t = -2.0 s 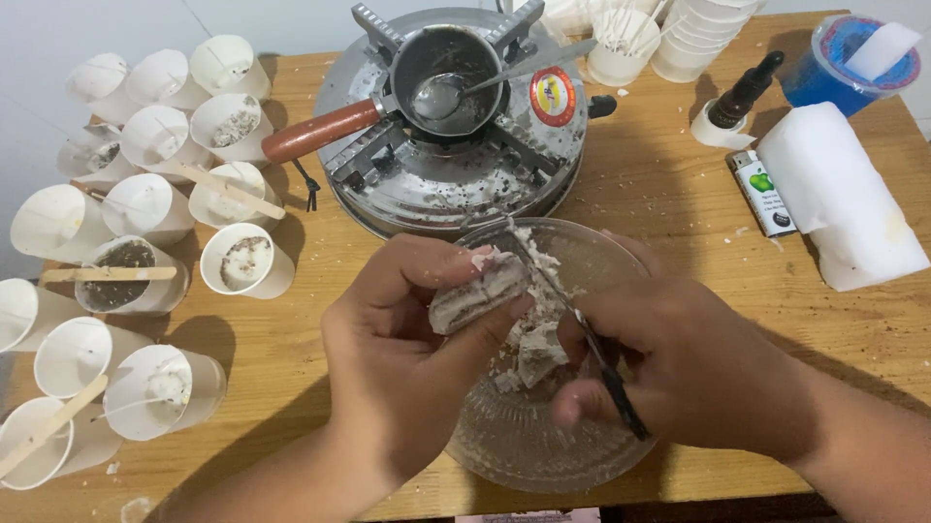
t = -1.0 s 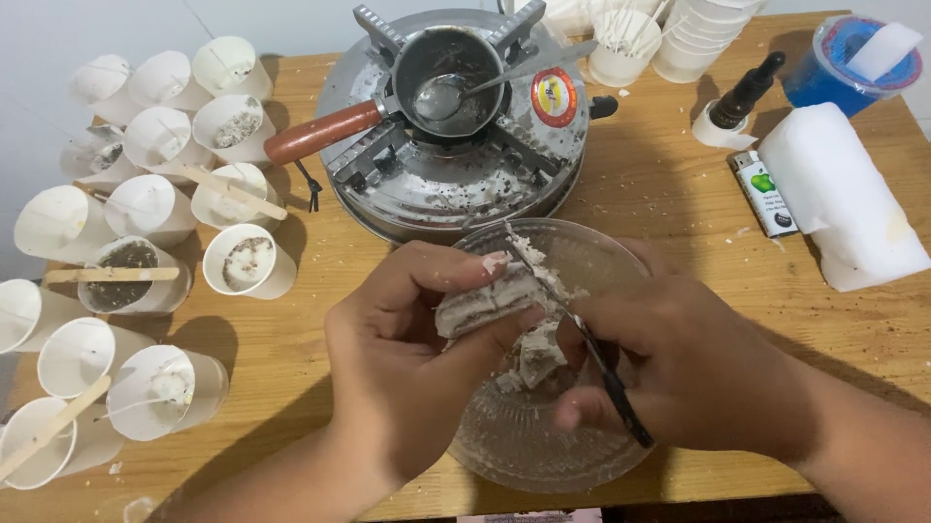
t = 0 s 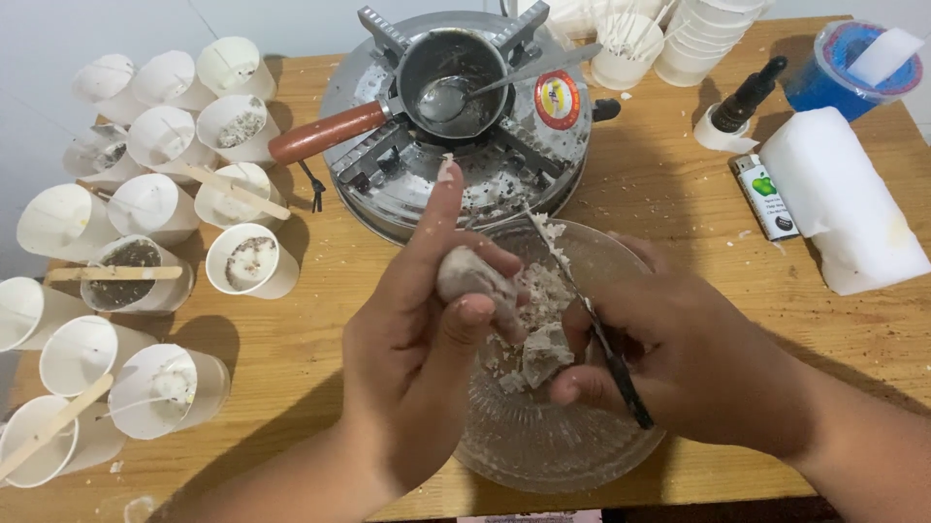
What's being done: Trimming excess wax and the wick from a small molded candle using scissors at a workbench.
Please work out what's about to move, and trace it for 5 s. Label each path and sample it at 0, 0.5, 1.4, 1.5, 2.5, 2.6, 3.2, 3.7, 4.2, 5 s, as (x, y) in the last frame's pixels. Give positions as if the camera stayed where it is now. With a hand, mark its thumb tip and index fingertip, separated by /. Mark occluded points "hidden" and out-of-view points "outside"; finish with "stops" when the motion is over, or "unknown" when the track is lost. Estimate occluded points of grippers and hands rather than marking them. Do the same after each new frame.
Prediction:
black-handled scissors: (589, 311) (589, 317) (584, 329) (583, 326) (585, 325) (583, 326) (599, 324) (594, 325) (598, 328) (585, 321)
small speckled white wax candle: (477, 285) (515, 293) (504, 306) (496, 307) (496, 304) (498, 305) (515, 293) (509, 295) (505, 285) (494, 278)
left hand: (480, 294)/(464, 193) (496, 286)/(516, 252) (504, 264)/(489, 293) (495, 258)/(480, 287) (489, 257)/(482, 280) (491, 258)/(488, 284) (508, 251)/(512, 271) (492, 259)/(508, 268) (479, 255)/(495, 262) (468, 246)/(482, 257)
right hand: (563, 400)/(587, 354) (553, 405)/(586, 356) (555, 425)/(589, 368) (553, 416)/(590, 364) (562, 432)/(594, 369) (557, 422)/(597, 372) (558, 410)/(596, 355) (573, 439)/(598, 358) (581, 434)/(591, 369) (560, 424)/(594, 384)

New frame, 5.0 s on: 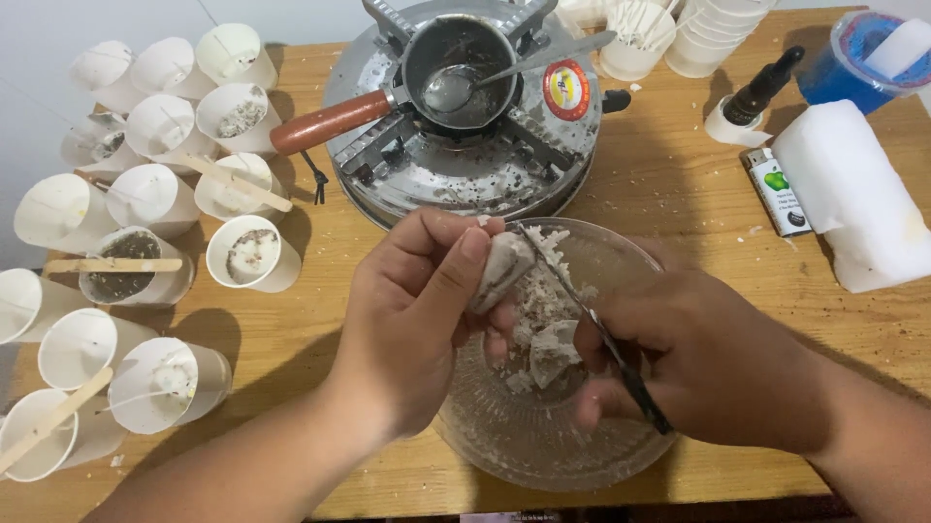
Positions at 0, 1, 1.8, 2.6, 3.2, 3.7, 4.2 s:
small speckled white wax candle: (500, 270) (502, 265) (533, 287) (533, 289) (538, 291) stops
left hand: (474, 237)/(488, 249) (476, 244)/(484, 241) (517, 277)/(526, 224) (522, 283)/(525, 262) (524, 294)/(517, 259) (527, 296)/(525, 239) (532, 303)/(531, 238)
right hand: (566, 419)/(601, 380) (591, 428)/(600, 364) (580, 433)/(572, 354) (581, 434)/(600, 370) (553, 415)/(605, 367) (550, 415)/(614, 371) (555, 419)/(608, 366)

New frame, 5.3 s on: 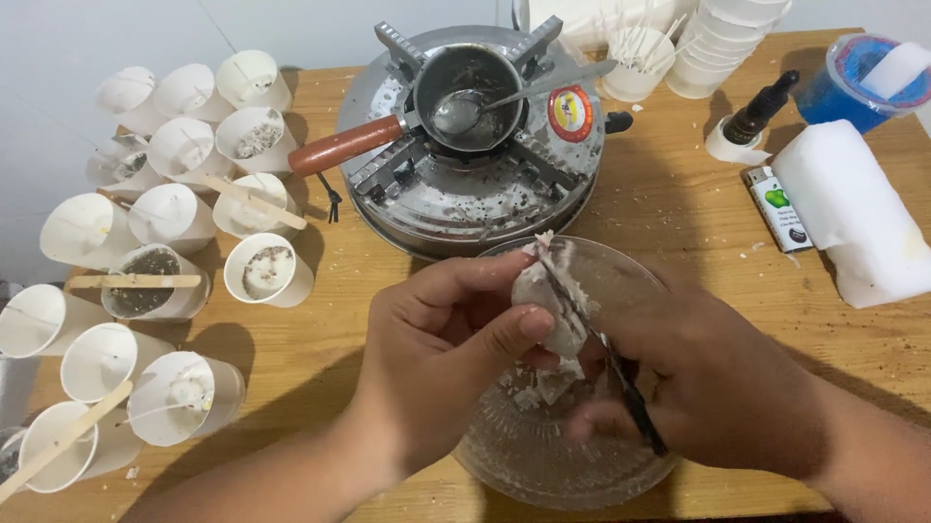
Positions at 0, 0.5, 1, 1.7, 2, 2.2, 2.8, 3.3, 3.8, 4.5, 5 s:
small speckled white wax candle: (548, 308) (556, 317) (560, 324) (558, 322) (555, 316) (555, 312) (546, 297) (552, 297) (559, 307) (550, 308) (546, 304)
left hand: (536, 322)/(535, 268) (547, 332)/(542, 276) (555, 335)/(554, 276) (552, 328)/(557, 269) (548, 325)/(549, 264) (544, 323)/(545, 260) (513, 289)/(543, 232) (522, 307)/(534, 222) (540, 319)/(552, 242) (535, 319)/(541, 265) (529, 308)/(537, 263)
right hand: (554, 437)/(595, 375) (562, 416)/(574, 352) (564, 419)/(574, 367) (565, 434)/(576, 367) (563, 415)/(589, 370) (570, 424)/(584, 360) (578, 411)/(550, 326) (548, 395)/(572, 349) (564, 387)/(600, 366) (557, 403)/(598, 360) (559, 405)/(580, 355)

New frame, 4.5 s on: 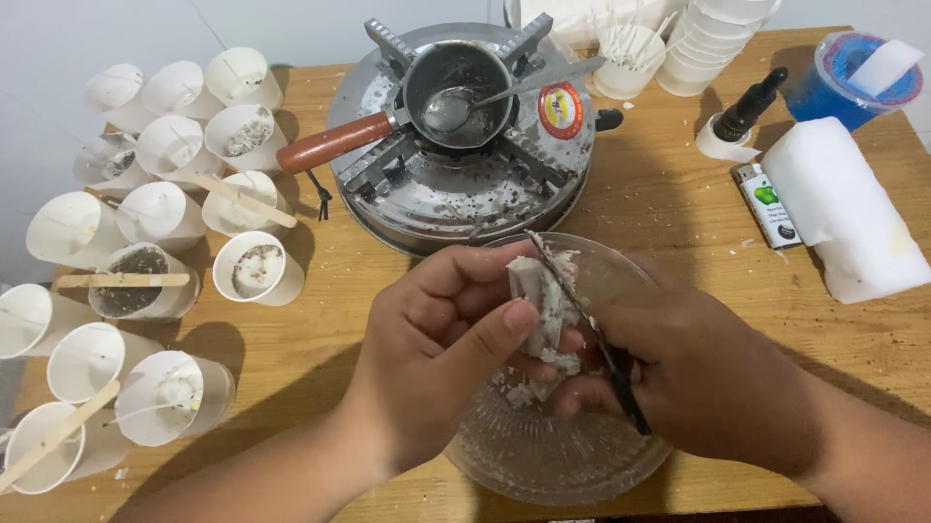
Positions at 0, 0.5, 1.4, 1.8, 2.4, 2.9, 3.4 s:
left hand: (524, 315)/(531, 262) (519, 304)/(527, 260) (520, 304)/(540, 244) (513, 296)/(540, 234) (513, 296)/(543, 234) (511, 292)/(542, 234) (516, 297)/(548, 240)
right hand: (548, 400)/(589, 357) (550, 402)/(571, 352) (553, 399)/(577, 360) (548, 407)/(571, 357) (550, 402)/(581, 366) (546, 404)/(584, 371) (551, 399)/(574, 357)

